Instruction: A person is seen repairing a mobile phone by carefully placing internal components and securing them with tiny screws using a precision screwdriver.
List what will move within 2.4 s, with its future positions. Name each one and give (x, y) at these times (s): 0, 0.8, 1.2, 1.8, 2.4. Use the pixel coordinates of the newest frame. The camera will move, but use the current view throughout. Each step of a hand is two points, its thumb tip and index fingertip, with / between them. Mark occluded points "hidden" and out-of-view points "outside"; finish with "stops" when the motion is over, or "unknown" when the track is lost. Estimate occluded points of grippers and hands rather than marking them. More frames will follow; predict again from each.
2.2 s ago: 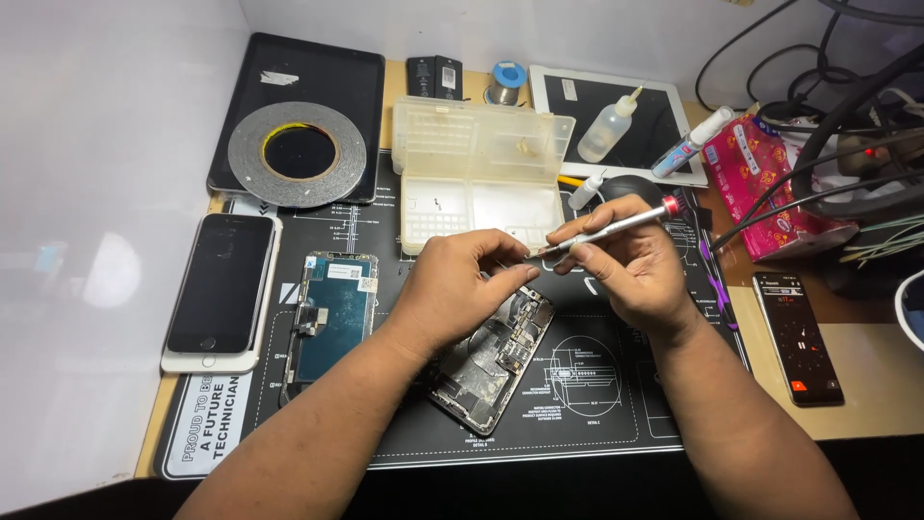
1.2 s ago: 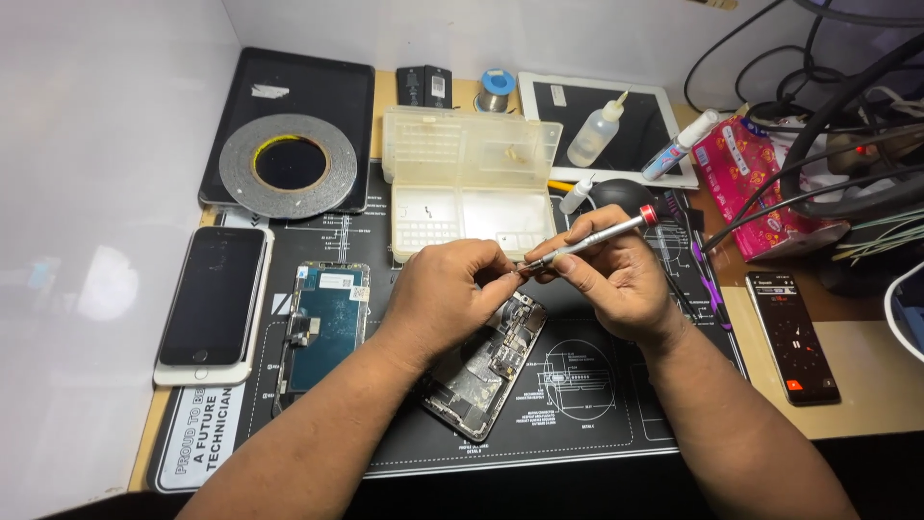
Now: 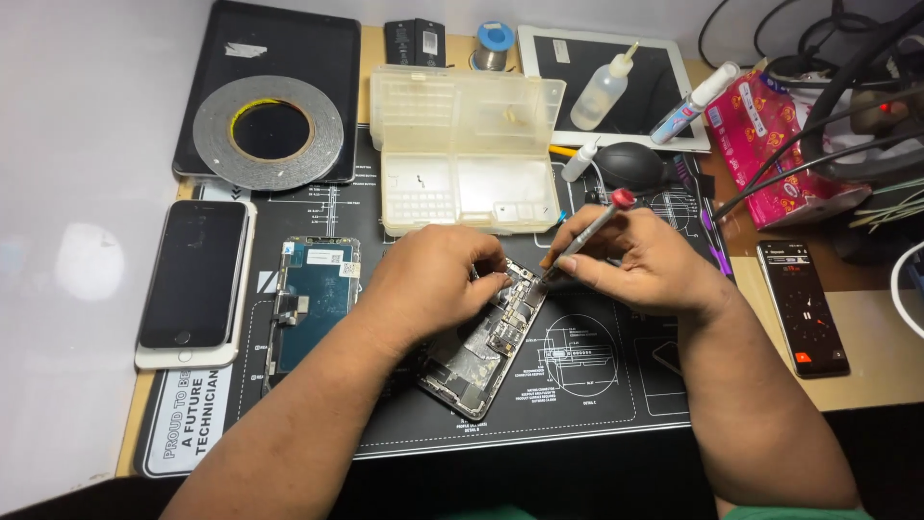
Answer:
silver precision screwdriver with red cap: (585, 235) (622, 169) (622, 155) (629, 155) (619, 168)
left hand: (494, 280)/(500, 268) (459, 233)/(461, 234) (467, 243)/(467, 243) (480, 276)/(475, 264) (488, 253)/(478, 256)
right hand: (560, 261)/(550, 253) (595, 175)/(594, 165) (593, 167)/(587, 161) (607, 166)/(599, 162) (605, 173)/(600, 177)

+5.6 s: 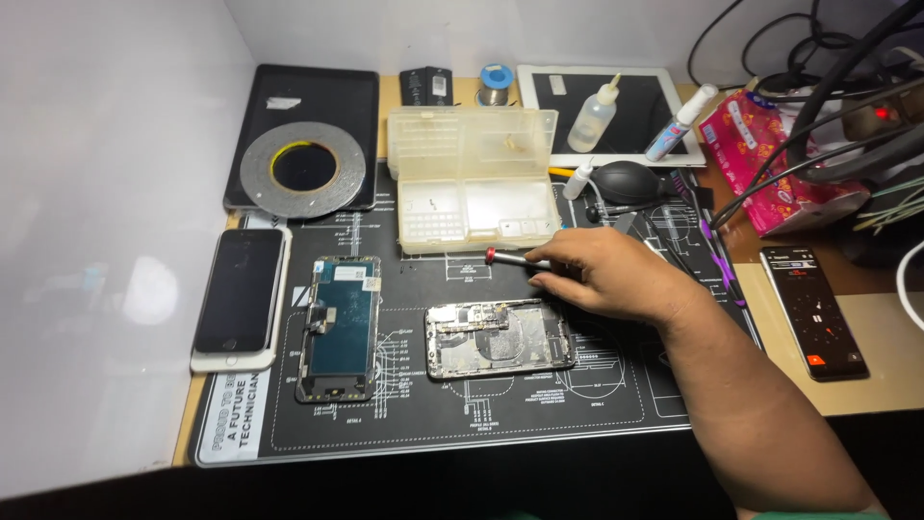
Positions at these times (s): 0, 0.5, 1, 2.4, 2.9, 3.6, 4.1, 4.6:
silver precision screwdriver with red cap: (537, 263) (527, 262) (511, 254) stops
opened phone body with exposed internals: (498, 338) (498, 338) (493, 330) (495, 328) (497, 320) (494, 319) (483, 322) (483, 324)
detached phone screen with teal backing: (341, 328) (341, 328) (341, 328) (326, 302) (310, 318) (353, 316) (357, 303) (351, 297)
right hand: (538, 275)/(529, 258) (537, 274)/(526, 258) (527, 333)/(508, 286) (525, 371)/(482, 275) (524, 366)/(484, 270) (522, 364)/(482, 269) (509, 369)/(476, 279) (511, 370)/(473, 280)

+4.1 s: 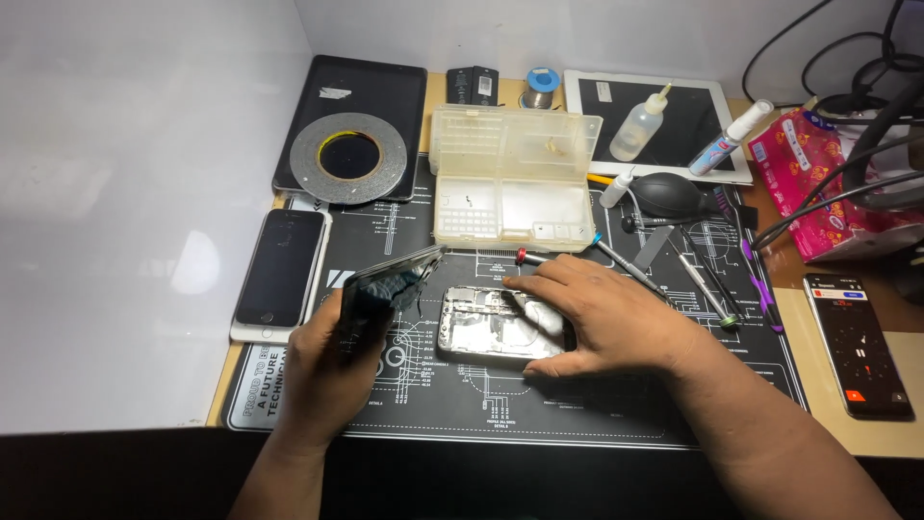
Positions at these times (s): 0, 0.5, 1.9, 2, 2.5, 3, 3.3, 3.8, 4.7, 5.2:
detached phone screen with teal backing: (387, 295) (383, 288) (383, 287) (381, 287) (344, 257) (314, 264) (304, 257) (299, 254) (373, 263) (370, 288)
left hand: (388, 320)/(374, 319) (392, 324)/(386, 303) (392, 325)/(387, 301) (392, 324)/(387, 302) (376, 309)/(362, 286) (361, 301)/(342, 279) (351, 301)/(325, 262) (325, 298)/(307, 271) (336, 306)/(318, 294) (334, 301)/(316, 282)
right hand: (531, 375)/(506, 282) (533, 375)/(502, 283) (532, 375)/(501, 281) (533, 376)/(502, 281) (532, 375)/(500, 278) (518, 373)/(505, 273) (512, 373)/(503, 277) (523, 383)/(498, 284) (536, 315)/(520, 313) (559, 299)/(544, 297)

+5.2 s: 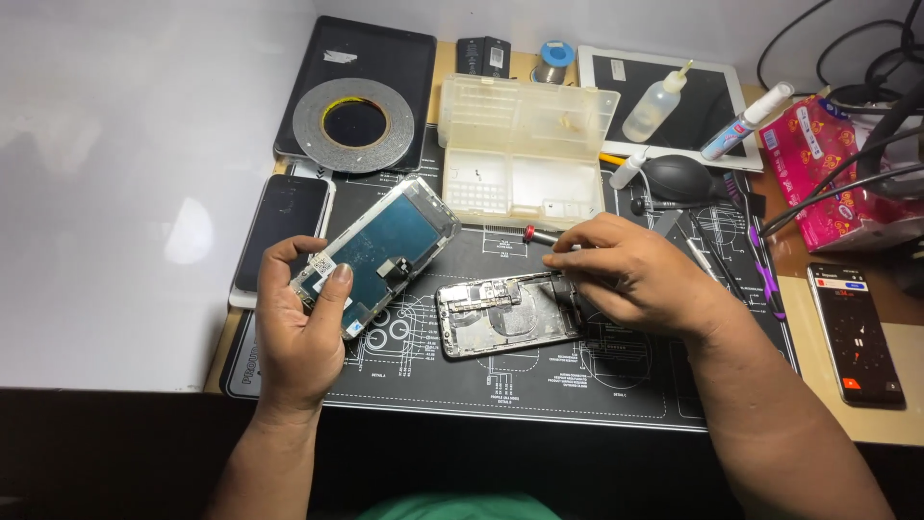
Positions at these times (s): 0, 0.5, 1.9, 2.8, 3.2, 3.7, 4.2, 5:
silver precision screwdriver with red cap: (553, 240) (553, 240) (646, 203) (604, 257) (579, 271) stops
detached phone screen with teal backing: (375, 257) (370, 257) (372, 284) (358, 300) stops
left hand: (338, 268)/(320, 247) (340, 277)/(324, 248) (383, 310)/(367, 297) (476, 302)/(472, 284) (512, 327)/(520, 315) (510, 323)/(518, 306) stops
right hand: (568, 275)/(552, 273) (544, 296)/(524, 295) (615, 207)/(618, 204) (579, 265)/(566, 257) (559, 282)/(542, 282) stops

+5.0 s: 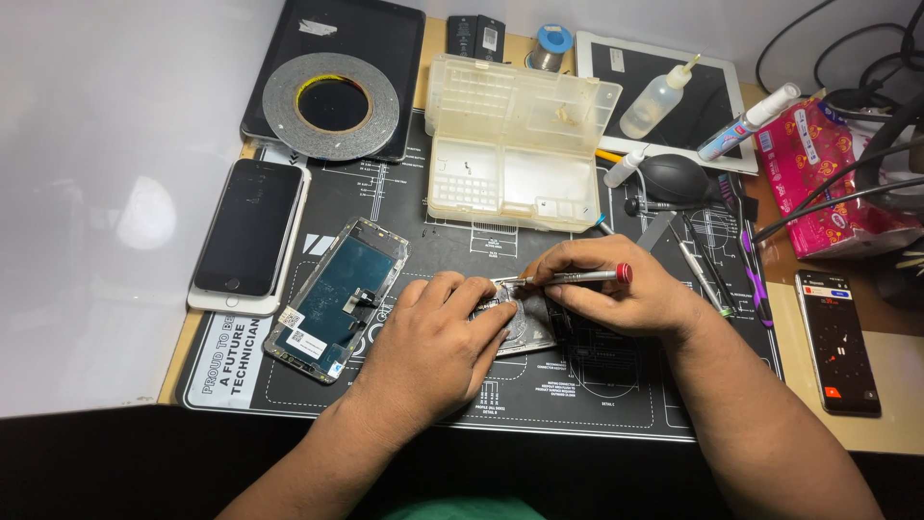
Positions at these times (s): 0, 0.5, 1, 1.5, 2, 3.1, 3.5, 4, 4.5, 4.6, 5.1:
silver precision screwdriver with red cap: (573, 276) (573, 275) (570, 276) (577, 277) (576, 287) (577, 291) (575, 291) (573, 292) (572, 288) (577, 285) (573, 257)
left hand: (500, 328)/(507, 308) (500, 328)/(509, 308) (500, 327)/(505, 307) (501, 325)/(500, 296) (492, 305)/(494, 284) (491, 295)/(492, 295) (490, 296)/(493, 296) (491, 298)/(493, 296) (488, 299)/(490, 296) (488, 299)/(490, 296) (512, 323)/(513, 311)
right hand: (548, 283)/(532, 281) (548, 286)/(531, 283) (544, 284)/(534, 281) (550, 285)/(538, 281) (552, 299)/(537, 300) (550, 302)/(537, 301) (550, 303)/(535, 301) (544, 302)/(532, 295) (545, 297)/(535, 290) (551, 292)/(539, 284) (551, 263)/(540, 255)

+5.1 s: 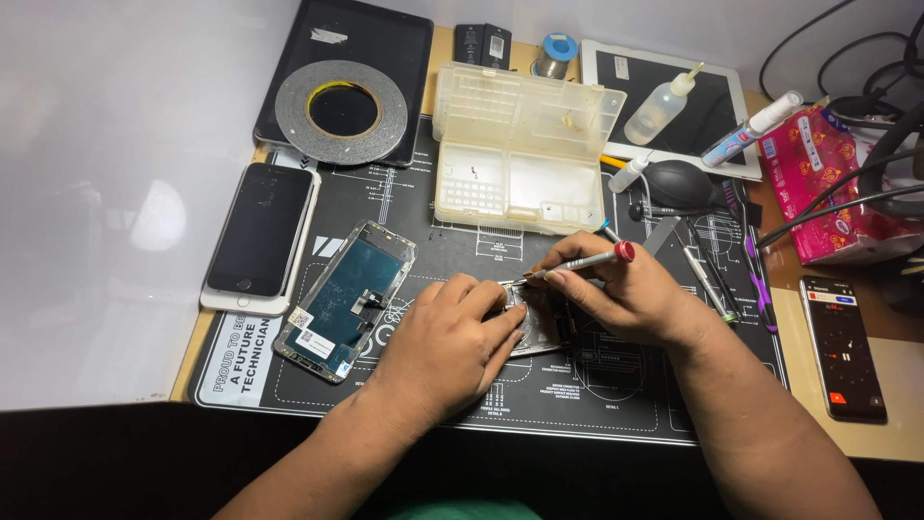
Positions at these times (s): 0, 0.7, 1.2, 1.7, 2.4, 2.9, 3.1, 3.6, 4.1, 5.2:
silver precision screwdriver with red cap: (575, 264) (567, 271) (557, 276) (530, 261) (530, 262) (529, 255) (526, 262) (534, 257) (534, 259) (556, 249)
left hand: (515, 330)/(516, 318) (510, 331)/(514, 318) (513, 329)/(517, 317) (513, 329)/(513, 321) (512, 329)/(512, 320) (513, 328)/(516, 317) (516, 325)/(517, 316) (523, 354)/(519, 312) (519, 367)/(522, 316) (506, 349)/(506, 317)
right hand: (553, 270)/(543, 262) (542, 276)/(534, 269) (535, 286)/(532, 275) (517, 276)/(545, 215) (523, 259)/(529, 213) (532, 247)/(532, 201) (526, 255)/(526, 218) (534, 255)/(541, 203) (534, 267)/(546, 205) (549, 264)/(579, 191)

